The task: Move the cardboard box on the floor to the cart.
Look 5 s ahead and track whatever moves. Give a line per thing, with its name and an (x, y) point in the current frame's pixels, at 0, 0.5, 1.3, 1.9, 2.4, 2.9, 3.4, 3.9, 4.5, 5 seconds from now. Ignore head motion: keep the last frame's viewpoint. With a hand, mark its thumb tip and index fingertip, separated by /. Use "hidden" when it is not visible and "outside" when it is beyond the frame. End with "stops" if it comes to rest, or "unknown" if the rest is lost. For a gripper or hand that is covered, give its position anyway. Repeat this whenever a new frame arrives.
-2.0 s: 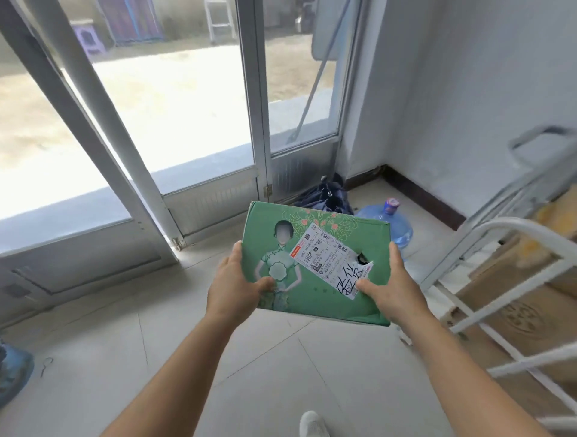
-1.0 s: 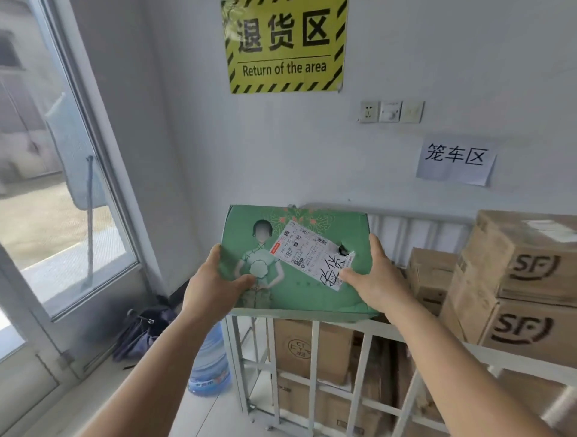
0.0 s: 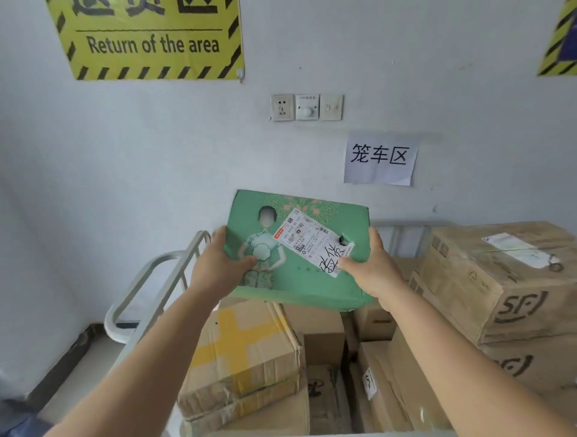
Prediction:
green printed box: (298, 248) (308, 228) (265, 261) (253, 285) (247, 283) (240, 283) stops
cardboard box with yellow tape cross: (242, 356) (242, 356) (242, 356) (242, 356) (242, 356) (242, 356) (242, 356) (237, 370) (278, 338) (318, 295)
left hand: (255, 255)/(230, 228) (276, 230)/(257, 210) (246, 269)/(232, 263) (241, 293)/(216, 285) (236, 289)/(216, 274) (235, 294)/(214, 282) (225, 280)/(209, 273) (210, 338)/(180, 327) (242, 319)/(222, 315) (291, 275)/(272, 266)
right hand: (339, 258)/(368, 224) (336, 234)/(352, 215) (289, 261)/(294, 254) (274, 274)/(276, 271) (253, 286)/(275, 272) (245, 284)/(256, 266) (248, 271)/(256, 264) (261, 310)/(280, 290) (302, 307)/(318, 286) (341, 275)/(358, 262)

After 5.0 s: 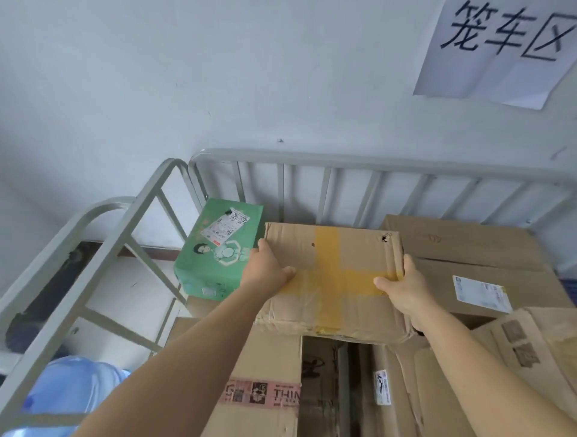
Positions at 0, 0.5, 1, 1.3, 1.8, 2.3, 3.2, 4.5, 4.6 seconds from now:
cardboard box with yellow tape cross: (332, 281) (327, 269) (324, 269) (317, 257) (310, 256) (297, 250) (291, 250) stops
SF cardboard box with white label: (532, 356) (532, 356) (532, 356) (532, 356) (532, 356) (532, 356) (532, 356) outside outside
left hand: (292, 267)/(263, 244) (294, 252)/(269, 227) (315, 289)/(313, 249) (289, 263)/(306, 238) (298, 255)/(285, 231) (292, 266)/(281, 231) (366, 275)/(357, 230) outside outside
right hand: (376, 277)/(409, 253) (361, 260)/(387, 243) (342, 252)/(357, 221) (337, 249)/(354, 218) (325, 263)/(353, 247) (308, 263)/(336, 239) (386, 283)/(425, 246) outside outside

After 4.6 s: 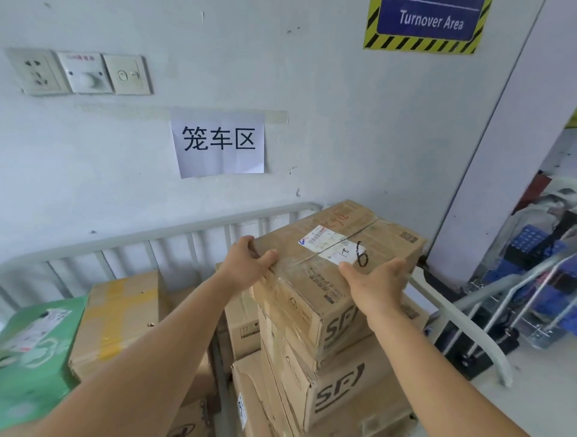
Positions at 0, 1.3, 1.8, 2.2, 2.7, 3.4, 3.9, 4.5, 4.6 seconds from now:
SF cardboard box with white label: (335, 266) (223, 244) (247, 267) stops
SF cardboard box with printed 8 promotion: (334, 374) (334, 374) (334, 374) (334, 374) (334, 374) (333, 333) (271, 335) (217, 387) (224, 379)
left hand: (277, 250)/(257, 241) (198, 259)/(176, 253) (233, 281)/(212, 278) (239, 280)/(216, 277) (251, 272)/(241, 283) (275, 319)/(269, 312) (204, 330)/(195, 321) outside/(97, 436) outside/(100, 433)
right hand: (339, 260)/(401, 257) (238, 245)/(250, 231) (259, 267)/(267, 256) (262, 269)/(271, 251) (291, 256)/(301, 244) (357, 294)/(377, 286) (311, 299)/(324, 290) (220, 345)/(238, 328) (217, 348)/(236, 332)

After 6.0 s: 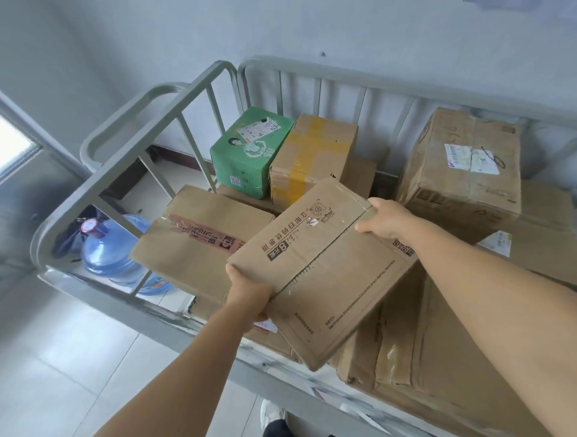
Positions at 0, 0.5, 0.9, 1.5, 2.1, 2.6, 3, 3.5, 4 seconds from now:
SF cardboard box with printed 8 promotion: (325, 266) (300, 283) (297, 286) (304, 298) (297, 281) stops
large plain cardboard box: (482, 347) (482, 347) (482, 347) (482, 347) (482, 347) (482, 347) (482, 347) outside outside
left hand: (268, 292)/(229, 264) (280, 308)/(228, 304) (285, 310)/(243, 292) (287, 325)/(290, 277) (300, 326)/(302, 274) (335, 316)/(338, 269) (389, 335)/(392, 287) (450, 403)/(448, 347) (424, 380)/(421, 334)
right hand: (357, 228)/(360, 213) (323, 241)/(326, 214) (321, 246)/(322, 222) (327, 307)/(359, 281) (327, 295)/(347, 262) (343, 290)/(364, 262) (415, 334)/(441, 300) (561, 427)/outside (556, 426)/outside

